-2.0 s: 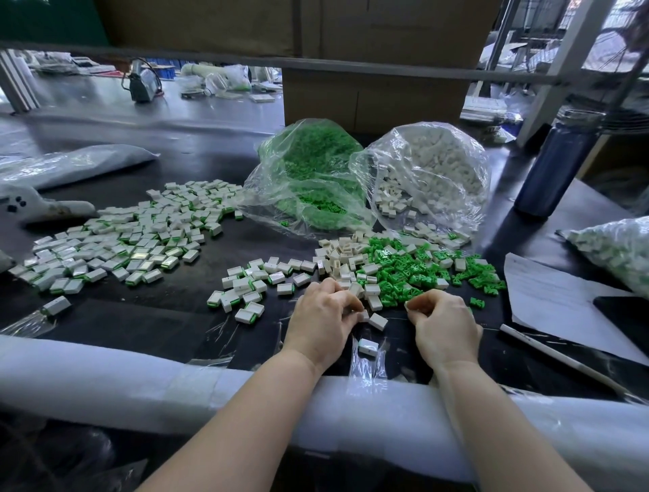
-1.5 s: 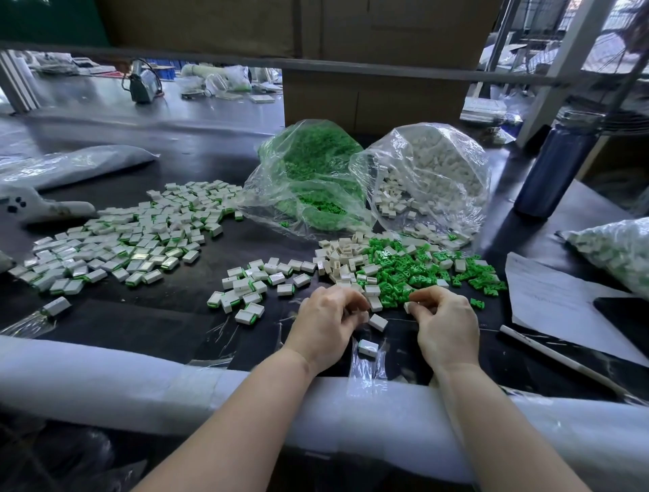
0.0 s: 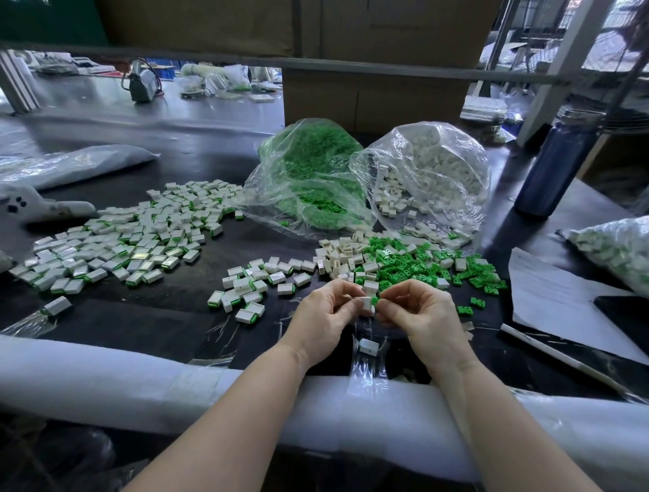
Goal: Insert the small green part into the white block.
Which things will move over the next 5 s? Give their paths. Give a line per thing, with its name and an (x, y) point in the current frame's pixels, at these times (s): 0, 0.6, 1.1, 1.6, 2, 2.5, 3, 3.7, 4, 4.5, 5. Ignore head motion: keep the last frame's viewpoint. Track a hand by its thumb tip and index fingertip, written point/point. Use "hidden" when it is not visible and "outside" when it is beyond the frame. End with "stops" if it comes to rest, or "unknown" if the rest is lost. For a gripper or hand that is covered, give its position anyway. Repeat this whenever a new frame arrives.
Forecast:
white block: (365, 302) (366, 309) (367, 320) (366, 306) (366, 303) (368, 310) (364, 310) hidden hidden hidden hidden
left hand: (364, 300)/(368, 297) (363, 305)/(368, 304) (364, 315)/(371, 313) (362, 302)/(371, 293) (368, 303)/(367, 299) (370, 310)/(374, 313) (368, 312)/(376, 310) (377, 320)/(384, 313) (375, 323)/(382, 316) stops
right hand: (374, 305)/(379, 301) (370, 311)/(376, 305) (369, 323)/(374, 315) (369, 306)/(373, 304) (375, 300)/(372, 303) (369, 306)/(370, 315) (364, 307)/(370, 313) (362, 305)/(352, 315) (363, 305)/(355, 318) stops

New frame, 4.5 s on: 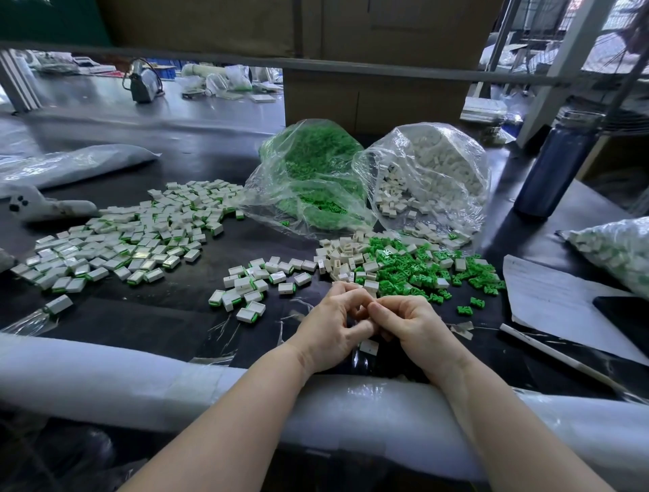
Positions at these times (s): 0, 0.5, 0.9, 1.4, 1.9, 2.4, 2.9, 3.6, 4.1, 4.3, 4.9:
white block: hidden hidden (361, 304) (353, 289) (320, 288) (290, 286) stops
small green part: hidden hidden (366, 303) (353, 292) (319, 291) (288, 290) stops
small green part: hidden hidden hidden hidden hidden hidden hidden (386, 294) (381, 291) (380, 295) (372, 305)
left hand: (375, 322)/(382, 317) (379, 326)/(386, 318) (372, 308)/(370, 308) (349, 293)/(355, 282) (315, 288)/(297, 273) (355, 299)/(361, 283) (371, 310)/(368, 302) (369, 317)/(369, 309) (366, 306)/(368, 295) (366, 308)/(367, 296) (368, 310)/(372, 302)
right hand: (364, 305)/(354, 318) (365, 304)/(358, 322) (368, 303)/(367, 299) (396, 285)/(398, 289) (426, 289)/(424, 290) (412, 296)/(408, 283) (395, 293)/(384, 277) (388, 292)/(384, 283) (379, 294)/(373, 283) (376, 298)/(376, 289) (370, 304)/(373, 309)

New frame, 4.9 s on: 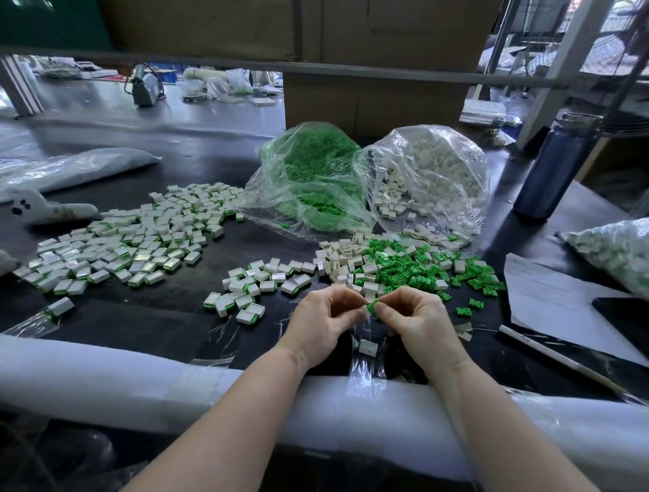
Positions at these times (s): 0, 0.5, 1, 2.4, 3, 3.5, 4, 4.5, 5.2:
left hand: (368, 312)/(371, 304) (367, 314)/(370, 303) (368, 311)/(369, 305) (364, 305)/(369, 302) (366, 308)/(372, 302) (361, 310)/(370, 308) (372, 316)/(382, 308) (368, 322)/(381, 314) (372, 308)/(375, 304)
right hand: (369, 306)/(372, 310) (369, 308)/(370, 310) (369, 306)/(372, 312) (372, 305)/(373, 306) (368, 307)/(371, 311) (367, 304)/(369, 308) (362, 307)/(357, 311) (362, 311)/(353, 316) (371, 299)/(359, 292)

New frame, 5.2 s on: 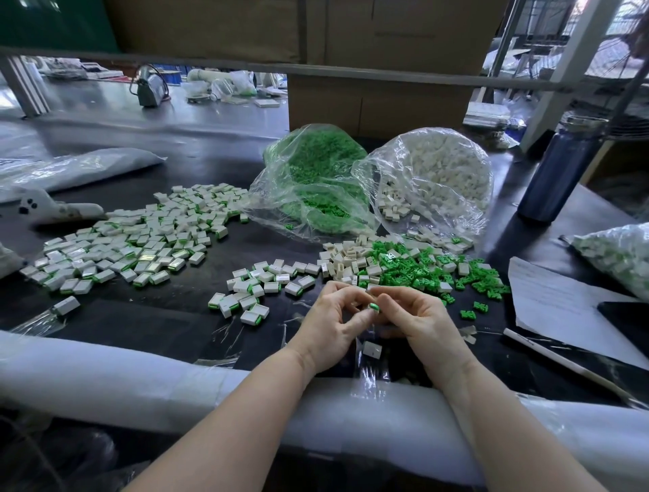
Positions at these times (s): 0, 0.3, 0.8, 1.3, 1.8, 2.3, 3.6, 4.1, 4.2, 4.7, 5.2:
white block: (368, 306) (368, 309) (316, 285) (304, 289) (292, 294) stops
small green part: (373, 306) (373, 309) (322, 283) hidden hidden hidden (290, 298) stops
white block: hidden hidden (342, 291) (342, 291) (341, 296) (340, 301) (364, 313) (368, 314) (368, 314) (369, 319) (372, 325)
small green part: hidden hidden (387, 317) (387, 317) (384, 317) (391, 310) (378, 304) (374, 312) (373, 313) hidden hidden
left hand: (376, 310)/(379, 306) (377, 314)/(378, 312) (319, 284)/(322, 268) (331, 296)/(321, 268) (352, 296)/(357, 292) (339, 297)/(333, 291) (368, 316)/(370, 308) (372, 317)/(372, 311) (372, 316)/(372, 311) (366, 316)/(375, 311) (371, 322)/(376, 316)
right hand: (376, 301)/(364, 294) (371, 310)/(375, 311) (412, 287)/(413, 296) (406, 306)/(402, 304) (385, 313)/(384, 311) (390, 308)/(388, 303) (377, 306)/(378, 305) (374, 313)/(374, 311) (373, 313)/(371, 312) (373, 317)/(374, 309) (373, 327)/(377, 320)

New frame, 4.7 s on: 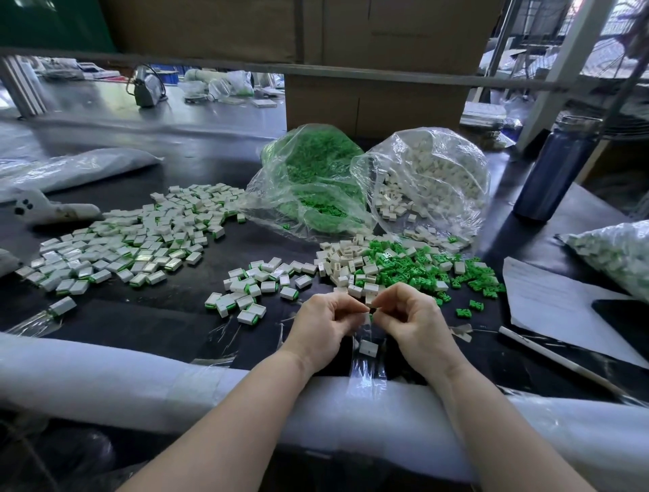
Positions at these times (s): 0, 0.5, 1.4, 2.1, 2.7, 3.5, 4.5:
white block: (366, 318) (368, 324) (368, 308) (363, 308) (356, 307) hidden hidden
left hand: (363, 315)/(372, 310) (368, 320)/(373, 315) (368, 308)/(370, 311) (374, 309)/(378, 304) (368, 311)/(377, 306) (373, 321)/(383, 315) (374, 324)/(383, 320)
right hand: (370, 316)/(371, 308) (370, 326)/(374, 319) (372, 305)/(372, 310) (367, 306)/(371, 310) (366, 300)/(359, 300) (365, 308)/(351, 319) (364, 308)/(354, 321)

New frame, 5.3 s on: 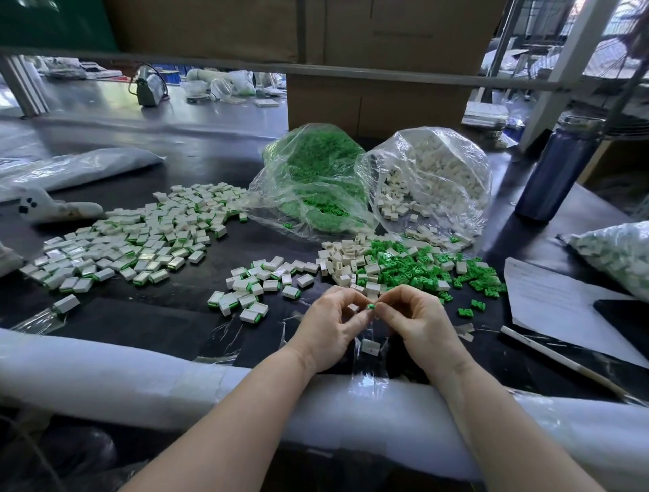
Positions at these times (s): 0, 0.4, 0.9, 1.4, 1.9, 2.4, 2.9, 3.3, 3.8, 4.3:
white block: (361, 307) (320, 285) (308, 286) (295, 287) stops
small green part: (370, 306) (323, 285) (314, 289) (305, 293) (295, 296) stops
white block: hidden (353, 305) (353, 305) (355, 314) (362, 318) (363, 311) (356, 301) (366, 301) (367, 309) (368, 320)
left hand: (375, 309)/(375, 306) (319, 284)/(318, 269) (335, 295)/(323, 267) (361, 305)/(361, 296) (366, 314)/(363, 306) (366, 310)/(365, 307) (361, 300)/(360, 296) (365, 300)/(364, 300) (365, 308)/(369, 305) (368, 315)/(374, 312)
right hand: (371, 307)/(373, 309) (392, 293)/(394, 297) (396, 300)/(389, 298) (380, 308)/(381, 300) (380, 303)/(381, 298) (378, 306)/(380, 297) (375, 307)/(376, 303) (373, 307)/(374, 304) (372, 310)/(369, 309) (371, 322)/(375, 314)

